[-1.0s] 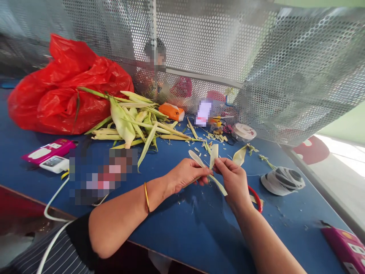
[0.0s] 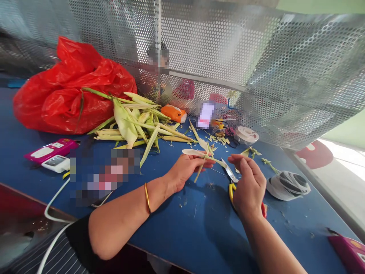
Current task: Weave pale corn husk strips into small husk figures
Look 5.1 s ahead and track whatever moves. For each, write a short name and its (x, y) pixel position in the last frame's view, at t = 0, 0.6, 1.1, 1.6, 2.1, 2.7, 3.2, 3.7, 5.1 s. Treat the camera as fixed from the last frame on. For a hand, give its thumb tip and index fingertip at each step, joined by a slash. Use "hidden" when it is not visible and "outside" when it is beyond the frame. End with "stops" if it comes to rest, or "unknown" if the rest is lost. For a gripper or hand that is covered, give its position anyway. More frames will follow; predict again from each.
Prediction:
small woven corn husk figure: (206, 157) (204, 161) (211, 161) (212, 168) (217, 182) (210, 172) (207, 166) (207, 164) (209, 166)
left hand: (212, 159)/(214, 156) (211, 162)/(210, 158) (221, 177)/(220, 159) (216, 163)/(217, 168) (220, 186)/(218, 191) (214, 171)/(215, 177) (209, 168)/(211, 170) (212, 165)/(211, 166) (214, 165)/(214, 164)
right hand: (241, 160)/(231, 159) (203, 172)/(206, 184) (219, 162)/(215, 165) (219, 167)/(215, 168) (213, 169)/(215, 175) (222, 167)/(220, 166) (211, 170)/(210, 173) (208, 171)/(206, 173) (213, 167)/(213, 168)

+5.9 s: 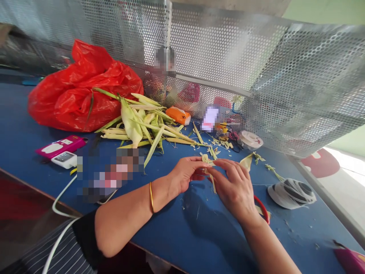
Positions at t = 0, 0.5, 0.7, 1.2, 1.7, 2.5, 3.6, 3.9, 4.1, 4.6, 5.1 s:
small woven corn husk figure: (208, 164) (215, 170) (216, 170) (215, 168) (212, 167) (216, 172) (215, 179) (215, 181) (216, 183) (220, 186) (219, 190)
left hand: (210, 165)/(211, 162) (216, 175)/(221, 171) (217, 174)/(222, 171) (216, 171)/(215, 168) (211, 168)/(209, 163) (214, 175)/(212, 168) (215, 179)/(216, 175) (214, 181)/(214, 177) (215, 183)/(215, 180) (228, 193)/(221, 195) (233, 195)/(222, 200)
right hand: (216, 174)/(208, 170) (221, 168)/(221, 172) (221, 166)/(225, 175) (217, 164)/(221, 176) (225, 168)/(220, 165) (219, 168)/(221, 170) (216, 168)/(213, 173) (214, 172)/(216, 179) (217, 173)/(217, 179) (218, 168)/(219, 173) (216, 168)/(216, 173)

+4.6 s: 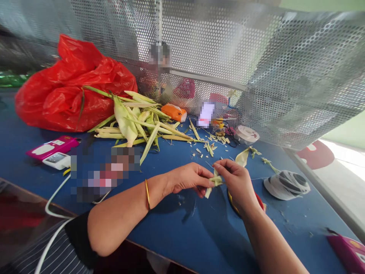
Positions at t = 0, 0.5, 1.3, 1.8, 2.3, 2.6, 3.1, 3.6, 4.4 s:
small woven corn husk figure: (215, 181) (214, 184) (209, 167) (204, 156) (203, 157) (202, 158) (201, 159) (202, 160) (211, 171)
left hand: (222, 187)/(215, 189) (227, 189)/(217, 194) (217, 169)/(214, 175) (213, 159)/(211, 159) (214, 158)/(210, 160) (214, 157)/(208, 156) (207, 154)/(206, 154) (214, 162)/(211, 161) (220, 169)/(216, 176)
right hand: (213, 164)/(214, 168) (211, 164)/(211, 168) (218, 158)/(216, 160) (201, 168)/(199, 170) (202, 170)/(202, 174) (203, 176)/(207, 182) (198, 174)/(201, 182) (210, 163)/(210, 165) (216, 160)/(217, 169)

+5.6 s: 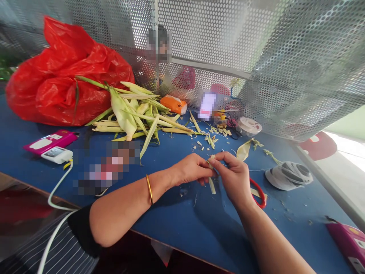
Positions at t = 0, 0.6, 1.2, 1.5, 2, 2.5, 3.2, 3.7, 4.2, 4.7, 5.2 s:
small woven corn husk figure: (210, 167) (213, 172) (210, 160) (211, 164) (210, 150) (208, 150) (205, 149) (212, 162) (213, 166) (212, 169) (210, 161)
left hand: (216, 175)/(211, 181) (223, 176)/(215, 183) (216, 150)/(215, 163) (220, 161)/(216, 167) (217, 152)/(214, 147) (215, 153)/(209, 148) (213, 146)/(209, 147) (222, 157)/(214, 168) (222, 165)/(218, 173) (219, 170)/(213, 170) (219, 158)/(210, 166)
right hand: (211, 159)/(212, 164) (212, 158)/(212, 164) (220, 150)/(218, 157) (217, 153)/(220, 163) (213, 157)/(212, 164) (206, 161)/(206, 169) (209, 160)/(211, 171) (217, 152)/(216, 159) (221, 150)/(221, 148) (211, 158)/(211, 163) (212, 154)/(209, 157)

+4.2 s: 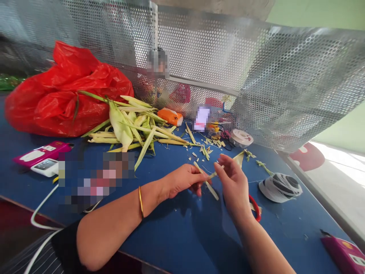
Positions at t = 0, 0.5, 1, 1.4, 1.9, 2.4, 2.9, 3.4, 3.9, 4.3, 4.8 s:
small woven corn husk figure: (207, 179) (206, 181) (204, 173) (203, 175) (202, 166) (202, 166) (201, 164) (202, 166) (201, 165) (202, 166) (205, 172)
left hand: (215, 177)/(212, 186) (213, 183)/(207, 183) (212, 170)/(205, 179) (210, 172)/(202, 177) (205, 164)/(204, 169) (208, 166)/(203, 168) (207, 164)/(204, 166) (206, 169)/(203, 168) (208, 168)/(203, 170) (208, 165)/(202, 171) (211, 168)/(205, 177)
right hand: (214, 163)/(215, 160) (205, 170)/(205, 175) (206, 166)/(204, 169) (209, 168)/(208, 176) (212, 163)/(209, 168) (208, 169)/(206, 177) (199, 177)/(194, 174) (200, 179)/(191, 180) (204, 171)/(203, 178) (207, 173)/(206, 184) (210, 164)/(209, 171)

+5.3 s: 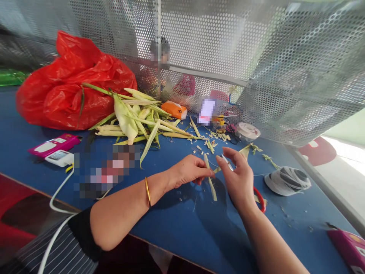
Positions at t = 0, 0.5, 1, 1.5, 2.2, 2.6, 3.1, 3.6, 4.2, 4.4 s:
small woven corn husk figure: (210, 174) (211, 178) (207, 158) (208, 164) (208, 155) (206, 161) (203, 157) (204, 164) (209, 165) (210, 162)
left hand: (217, 174)/(212, 180) (217, 181)/(212, 186) (212, 156)/(210, 161) (214, 158)/(213, 163) (206, 152)/(208, 154) (211, 157)/(211, 160) (203, 150)/(210, 158) (209, 156)/(210, 163) (211, 161)/(206, 168) (209, 162)/(205, 168)
right hand: (216, 157)/(218, 153) (209, 163)/(211, 169) (211, 160)/(211, 170) (218, 158)/(215, 164) (211, 159)/(207, 159) (209, 166)/(201, 166) (212, 159)/(209, 155) (206, 161)/(207, 159) (210, 160)/(211, 162) (210, 158)/(212, 161)

